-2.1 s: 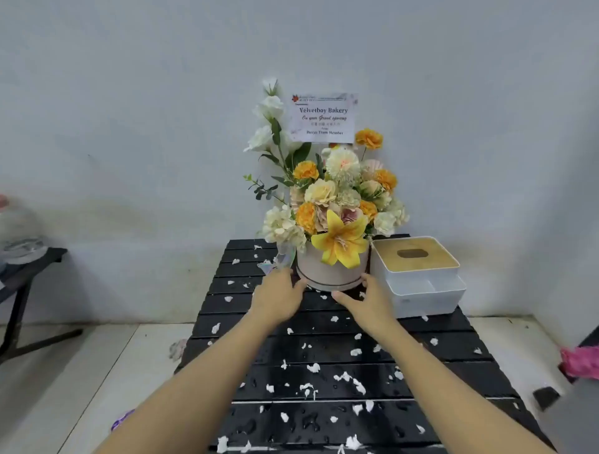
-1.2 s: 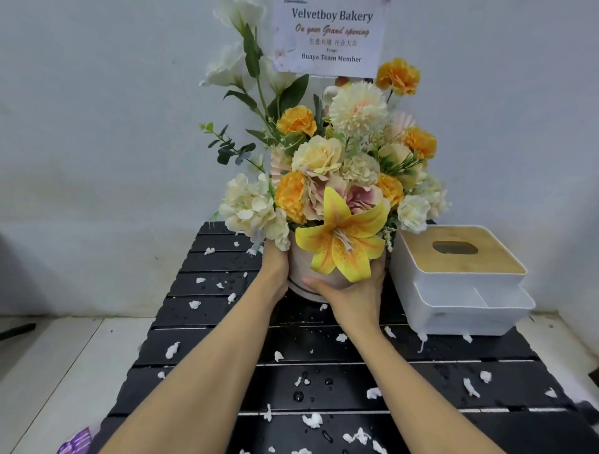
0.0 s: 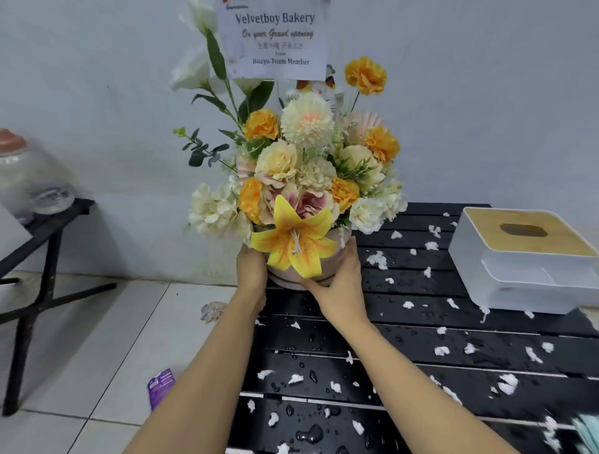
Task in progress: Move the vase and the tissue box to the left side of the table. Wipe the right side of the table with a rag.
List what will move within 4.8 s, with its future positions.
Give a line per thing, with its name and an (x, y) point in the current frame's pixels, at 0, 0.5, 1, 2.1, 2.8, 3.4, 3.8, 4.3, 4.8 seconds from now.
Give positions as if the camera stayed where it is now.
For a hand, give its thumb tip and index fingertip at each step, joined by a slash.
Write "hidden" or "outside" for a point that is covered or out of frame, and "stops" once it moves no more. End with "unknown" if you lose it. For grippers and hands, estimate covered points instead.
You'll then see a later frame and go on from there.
flower arrangement in round pink vase: (301, 185) (331, 203) stops
white tissue box with wooden lid: (524, 258) (524, 258) (509, 254) (288, 325) (257, 321) stops
light blue rag: (588, 434) (588, 434) (588, 434) (588, 434) outside (512, 281) (429, 207) (444, 212) (472, 244)
left hand: (263, 237)/(275, 235) (430, 285)/(434, 281) (498, 231)/(468, 241) (242, 338)/(249, 333) outside (566, 285)/(557, 285) (453, 204)/(442, 203) (475, 210)/(467, 211) (498, 238)/(487, 240)
right hand: (298, 277)/(350, 237) (518, 297)/(522, 286) (576, 250)/(568, 257) (322, 416)/(342, 352) outside outside (554, 270)/(542, 252) stops

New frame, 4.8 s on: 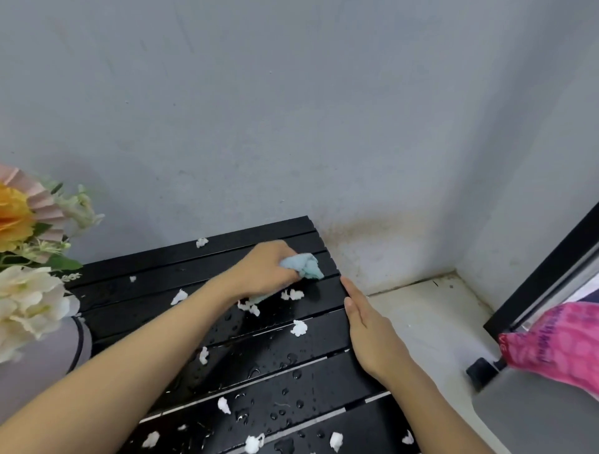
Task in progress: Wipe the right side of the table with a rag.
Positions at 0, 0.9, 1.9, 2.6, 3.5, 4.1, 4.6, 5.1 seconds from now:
light blue rag: (299, 267) (317, 270) (318, 310) (325, 312) (296, 258) (320, 293) (355, 380) (313, 327)
left hand: (299, 270)/(290, 274) (318, 273)/(318, 278) (310, 317)/(322, 310) (322, 323)/(328, 330) (298, 265)/(303, 268) (322, 302)/(334, 294) (353, 409)/(366, 371) (320, 343)/(326, 332)
right hand: (349, 296)/(341, 272) (351, 295)/(342, 273) (352, 296)/(342, 274) (366, 316)/(354, 293) (396, 367)/(375, 341) (393, 366)/(375, 343) (404, 366)/(381, 344) outside/(434, 449)

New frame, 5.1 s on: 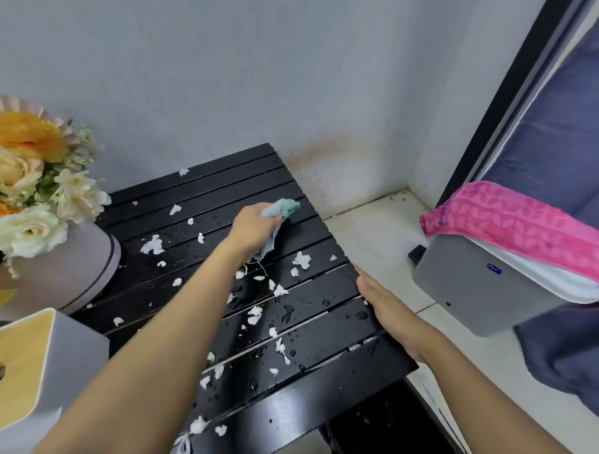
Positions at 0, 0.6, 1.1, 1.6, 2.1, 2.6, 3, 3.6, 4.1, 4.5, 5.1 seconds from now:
light blue rag: (276, 215) (311, 236) (320, 258) (276, 302) (319, 286) (340, 290) (368, 347) (354, 326) (348, 319) (371, 345) (349, 310)
left hand: (278, 217)/(283, 212) (302, 246)/(309, 228) (313, 268)/(318, 251) (274, 318)/(267, 296) (322, 292)/(326, 304) (342, 297)/(342, 303) (362, 359)/(375, 328) (355, 332)/(370, 311) (341, 333)/(347, 302) (348, 358)/(368, 323) (329, 333)/(342, 296)
right hand: (359, 277)/(348, 260) (358, 276)/(344, 262) (378, 304)/(358, 299) (379, 302)/(357, 303) (378, 301)/(356, 298) (375, 301)/(356, 292) (375, 302)/(359, 295) (375, 298)/(357, 289) (375, 302)/(359, 289) (373, 302)/(355, 293) (376, 299)/(359, 288)

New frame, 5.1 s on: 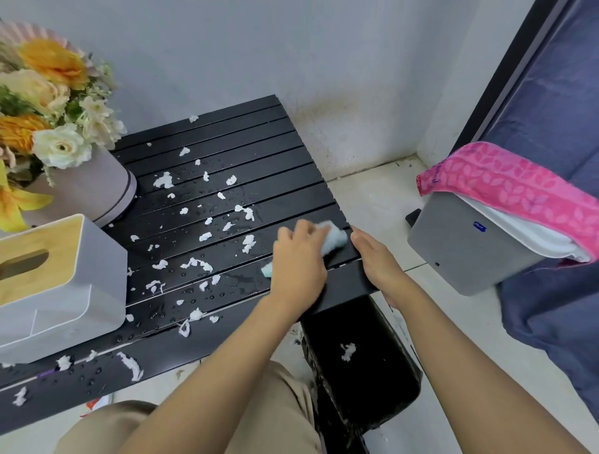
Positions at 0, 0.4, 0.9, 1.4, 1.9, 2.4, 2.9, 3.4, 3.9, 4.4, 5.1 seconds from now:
light blue rag: (328, 239) (318, 242) (226, 165) (180, 102) (196, 113) (186, 120) (210, 118) (219, 131) (207, 99) (205, 102) (245, 140)
left hand: (309, 256)/(325, 227) (294, 256)/(313, 233) (231, 167)/(235, 160) (176, 107)/(178, 103) (189, 122)/(190, 115) (179, 131)/(179, 123) (201, 129)/(207, 120) (210, 137)/(212, 130) (200, 108)/(204, 96) (202, 108)/(205, 110) (232, 145)/(245, 132)
right hand: (354, 232)/(342, 225) (355, 232)/(342, 225) (276, 171)/(270, 170) (245, 149)/(245, 139) (244, 149)/(245, 141) (244, 149)/(245, 141) (244, 149)/(243, 141) (245, 151)/(244, 145) (264, 152)/(264, 147) (263, 151)/(264, 147) (273, 155)/(264, 142)

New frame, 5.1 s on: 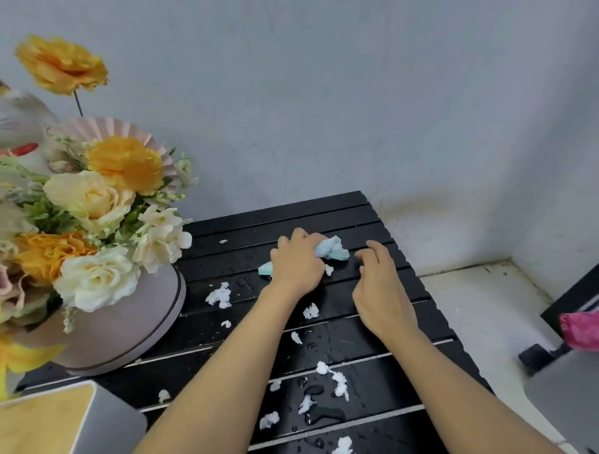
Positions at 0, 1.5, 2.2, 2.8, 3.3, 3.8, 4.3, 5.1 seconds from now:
light blue rag: (328, 249) (315, 321) (411, 422) outside outside outside outside outside
left hand: (311, 255)/(328, 238) (313, 333)/(315, 331) (417, 445)/(406, 412) outside outside outside outside outside
right hand: (367, 277)/(356, 257) (442, 350)/(435, 315) outside/(525, 434) outside/(520, 434) outside/(520, 431) outside/(521, 430) outside/(521, 432) outside/(533, 445)

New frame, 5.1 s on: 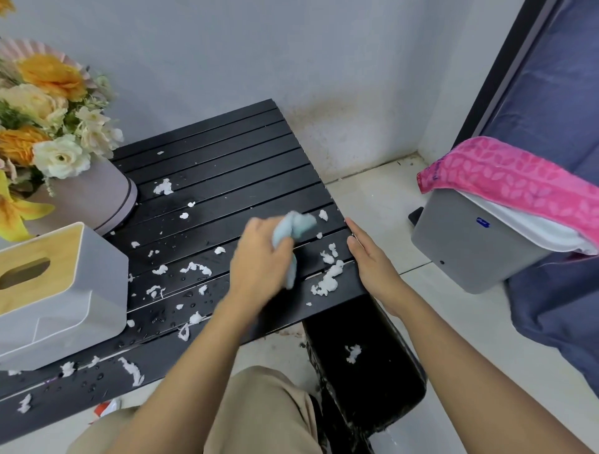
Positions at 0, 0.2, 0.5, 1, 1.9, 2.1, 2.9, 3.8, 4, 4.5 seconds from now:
light blue rag: (291, 231) (296, 196) (328, 250) (322, 252) (324, 250) (336, 272) (272, 253) (192, 246) (205, 243) (268, 231)
left hand: (282, 234)/(294, 222) (290, 201)/(294, 201) (326, 256)/(338, 234) (317, 264)/(321, 235) (306, 262)/(327, 231) (316, 286)/(336, 255) (268, 268)/(266, 248) (186, 258)/(192, 253) (210, 256)/(198, 253) (261, 239)/(266, 226)
right hand: (349, 236)/(344, 218) (349, 236)/(343, 217) (351, 237)/(345, 218) (348, 235)/(341, 217) (350, 234)/(341, 216) (350, 234)/(342, 216) (300, 247)/(293, 234) (348, 236)/(345, 216) stops

